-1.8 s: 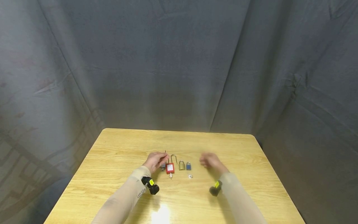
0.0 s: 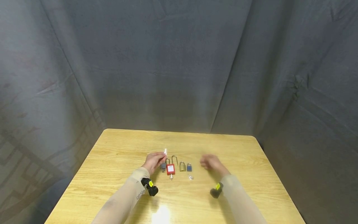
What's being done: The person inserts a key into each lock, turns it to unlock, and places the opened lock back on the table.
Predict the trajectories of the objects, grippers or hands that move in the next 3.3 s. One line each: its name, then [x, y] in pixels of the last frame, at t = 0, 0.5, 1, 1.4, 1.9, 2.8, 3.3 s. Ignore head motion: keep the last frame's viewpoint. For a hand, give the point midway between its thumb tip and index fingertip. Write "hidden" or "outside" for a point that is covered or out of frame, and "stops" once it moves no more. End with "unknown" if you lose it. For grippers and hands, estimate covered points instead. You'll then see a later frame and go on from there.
right hand: [206, 159] [205, 159] [204, 159] [204, 159] [196, 159] [183, 172] unknown

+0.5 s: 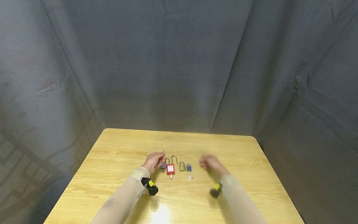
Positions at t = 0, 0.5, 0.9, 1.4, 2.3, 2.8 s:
right hand: [205, 159] [204, 159] [204, 159] [196, 159] [183, 172] unknown

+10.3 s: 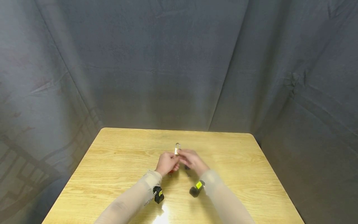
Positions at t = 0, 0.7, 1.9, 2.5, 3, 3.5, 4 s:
left hand: [181, 162] [175, 155] [176, 146] [175, 146] stops

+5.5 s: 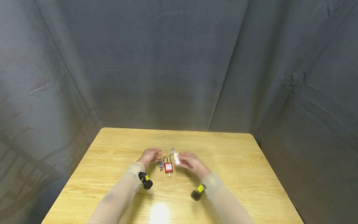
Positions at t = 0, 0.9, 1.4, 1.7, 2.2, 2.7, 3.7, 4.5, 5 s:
brass padlock: [176, 156] [177, 157] [177, 156] [180, 159] [180, 161] [179, 162] [180, 163] [180, 164] hidden
left hand: [160, 152] [146, 157] stops
right hand: [180, 157] [180, 157] [179, 158] [181, 162] [182, 162] [181, 163] [182, 166] [182, 168] unknown

